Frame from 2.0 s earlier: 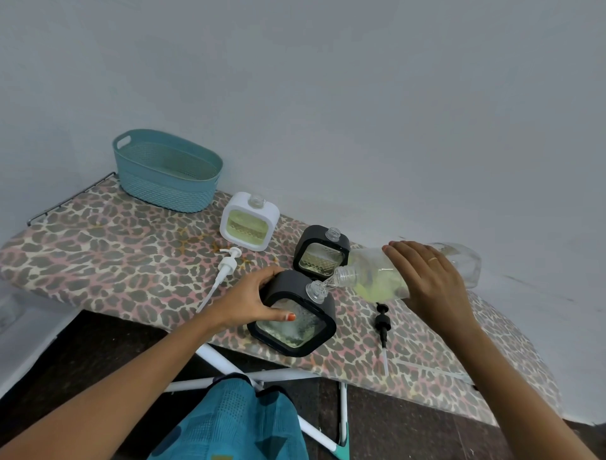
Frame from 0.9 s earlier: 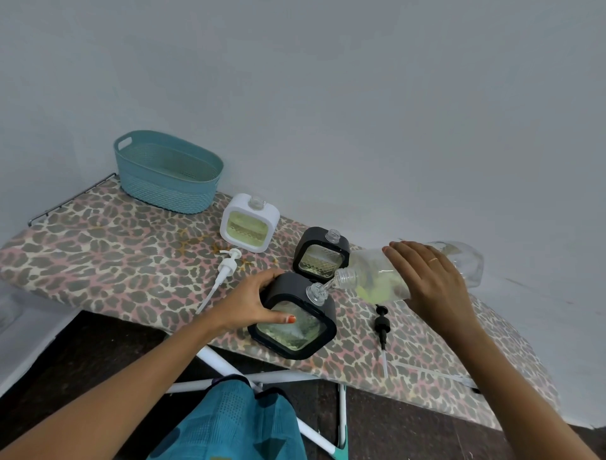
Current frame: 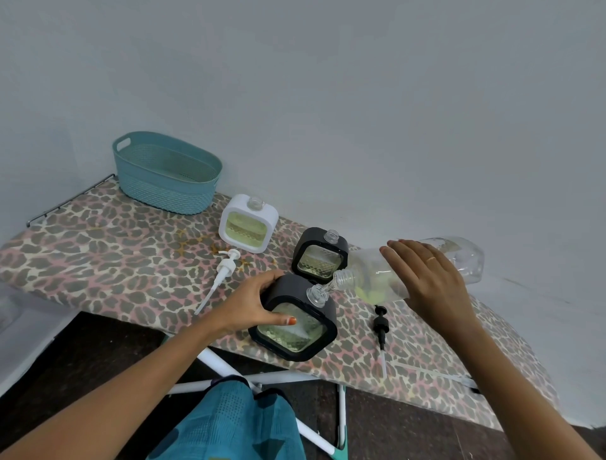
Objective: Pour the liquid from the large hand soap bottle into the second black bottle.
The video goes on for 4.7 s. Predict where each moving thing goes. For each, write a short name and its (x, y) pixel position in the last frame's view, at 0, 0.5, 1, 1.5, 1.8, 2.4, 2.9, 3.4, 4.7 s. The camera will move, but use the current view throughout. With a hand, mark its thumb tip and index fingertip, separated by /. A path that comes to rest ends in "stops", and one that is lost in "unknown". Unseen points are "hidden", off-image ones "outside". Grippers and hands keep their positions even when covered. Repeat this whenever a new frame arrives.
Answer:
large clear soap bottle: (409, 269) (408, 269) (409, 264) (411, 261) (412, 258) (414, 253) (414, 254) (409, 277) (473, 303)
small black dispenser bottle: (294, 318) (295, 320) (298, 321) (299, 322) (300, 323) (301, 323) (303, 323) (311, 323) (397, 277)
left hand: (293, 322)/(294, 279) (295, 323)/(295, 282) (296, 324)/(297, 284) (300, 324)/(299, 286) (301, 325)/(302, 285) (303, 325)/(302, 287) (302, 326)/(302, 286) (308, 327)/(306, 285) (394, 281)/(384, 256)
right hand: (405, 276)/(390, 251) (399, 272)/(385, 250) (397, 269)/(383, 250) (406, 260)/(382, 246) (405, 257)/(380, 244) (409, 246)/(379, 242) (411, 248)/(380, 243) (401, 275)/(386, 254) (466, 298)/(494, 290)

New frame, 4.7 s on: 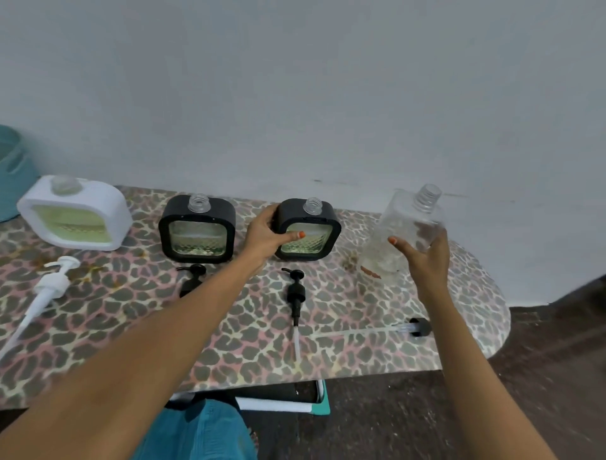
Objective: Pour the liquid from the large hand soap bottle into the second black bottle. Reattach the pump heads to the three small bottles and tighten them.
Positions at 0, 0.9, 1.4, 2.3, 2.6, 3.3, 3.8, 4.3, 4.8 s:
large clear soap bottle: (401, 237) (389, 234) (372, 246) stops
small white dispenser bottle: (76, 214) (76, 214) (76, 214) (76, 214) (80, 215) (86, 216) (88, 216) (81, 217) (78, 217)
white pump head: (52, 284) (52, 284) (52, 284) (52, 284) (53, 281) (52, 129) (35, 103) (57, 172) (54, 173)
left hand: (303, 237)/(289, 208) (295, 240)/(275, 206) (263, 245)/(250, 206) (27, 221)/(14, 188) (47, 196)/(38, 170) (64, 200)/(57, 173) (68, 204)/(61, 177) (67, 205)/(57, 175) (68, 205)/(53, 175)
right hand: (389, 234)/(421, 216) (387, 239)/(412, 215) (370, 249)/(385, 235) (48, 263)/(85, 254) (34, 270)/(65, 283) (26, 127)/(74, 129) (19, 100)/(54, 92) (44, 182)/(71, 165) (55, 185)/(62, 153)

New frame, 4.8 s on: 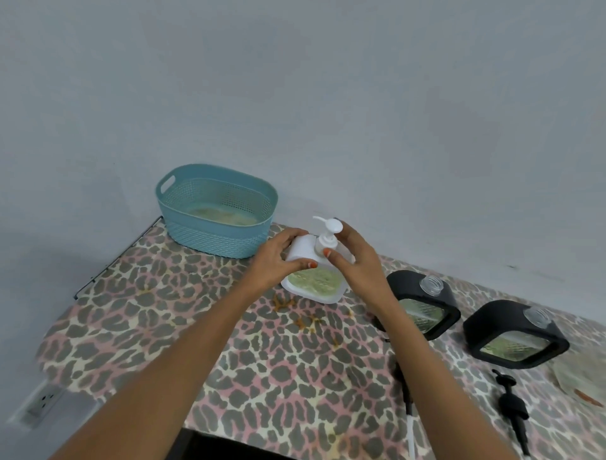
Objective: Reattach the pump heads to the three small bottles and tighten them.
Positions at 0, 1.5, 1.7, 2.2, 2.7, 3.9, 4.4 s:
left hand: (316, 262)/(309, 233) (315, 265)/(307, 234) (315, 264)/(307, 234) (315, 264)/(308, 234) (315, 265)/(308, 234) (320, 266)/(316, 245) (409, 302)/(401, 271)
right hand: (323, 249)/(328, 220) (312, 247)/(334, 232) (321, 251)/(323, 226) (317, 250)/(322, 227) (314, 247)/(324, 231) (366, 269)/(364, 263) (419, 324)/(422, 322)

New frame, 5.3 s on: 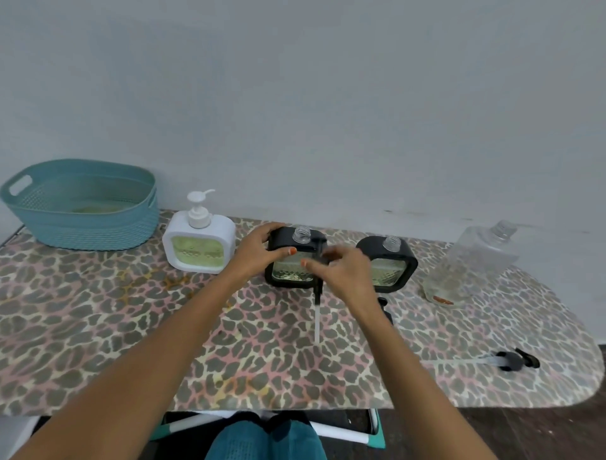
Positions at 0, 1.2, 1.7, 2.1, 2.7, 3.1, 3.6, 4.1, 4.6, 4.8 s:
black pump head: (319, 268) (305, 226) stops
right hand: (301, 259)/(312, 256) (288, 230)/(306, 219) (296, 235)/(304, 223) (301, 238)/(299, 220) (296, 235)/(302, 223) (298, 237)/(297, 219) (295, 234)/(297, 217) (290, 233)/(301, 216) (293, 232)/(299, 224) (294, 233)/(303, 222)

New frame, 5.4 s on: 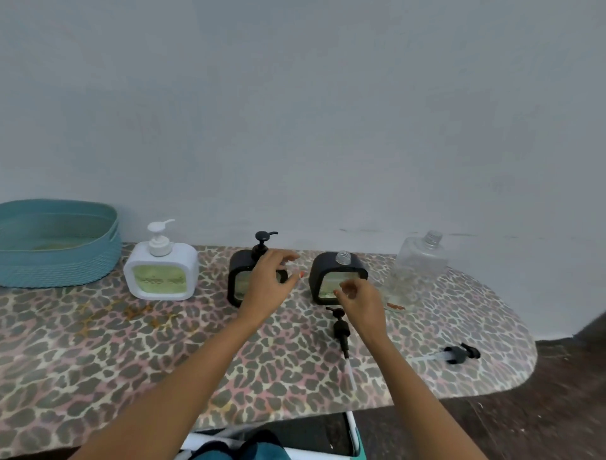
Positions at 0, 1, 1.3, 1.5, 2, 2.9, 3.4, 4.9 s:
black pump head: (341, 329) (368, 274) (382, 201) (371, 206) (348, 248) stops
left hand: (302, 269)/(298, 254) (339, 270)/(328, 251) stops
right hand: (337, 286)/(342, 283) (355, 273)/(362, 270) (371, 198)/(383, 193) (359, 205)/(371, 197) (337, 251)/(348, 241) (333, 256)/(347, 248) (339, 258)/(345, 246) (341, 260)/(339, 245)

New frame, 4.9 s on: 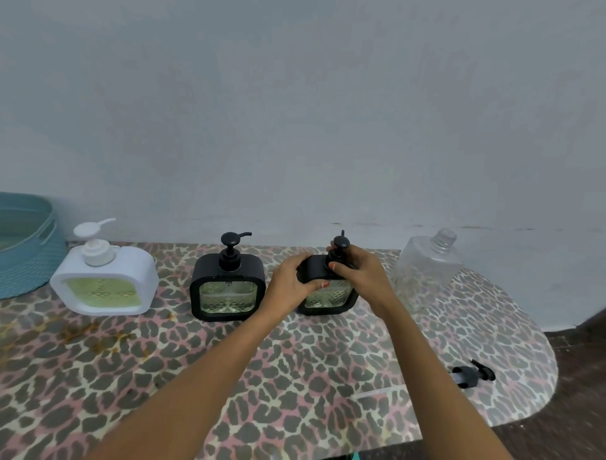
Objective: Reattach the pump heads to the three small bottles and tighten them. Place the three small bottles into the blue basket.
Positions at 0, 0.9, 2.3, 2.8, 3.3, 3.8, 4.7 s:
small white dispenser bottle: (104, 281) (104, 281) (104, 281) (114, 280) (115, 281) (21, 245) outside
white pump head: (96, 247) (96, 247) (96, 247) (103, 247) (105, 246) outside outside
left hand: (326, 280)/(314, 254) (327, 277)/(314, 254) (137, 289)/(136, 262) (75, 277)/(64, 245) (86, 278)/(78, 243) outside outside
right hand: (331, 264)/(329, 246) (325, 256)/(332, 250) (185, 268)/(187, 262) (111, 280)/(140, 242) (109, 280)/(129, 245) (1, 239)/(26, 195) outside

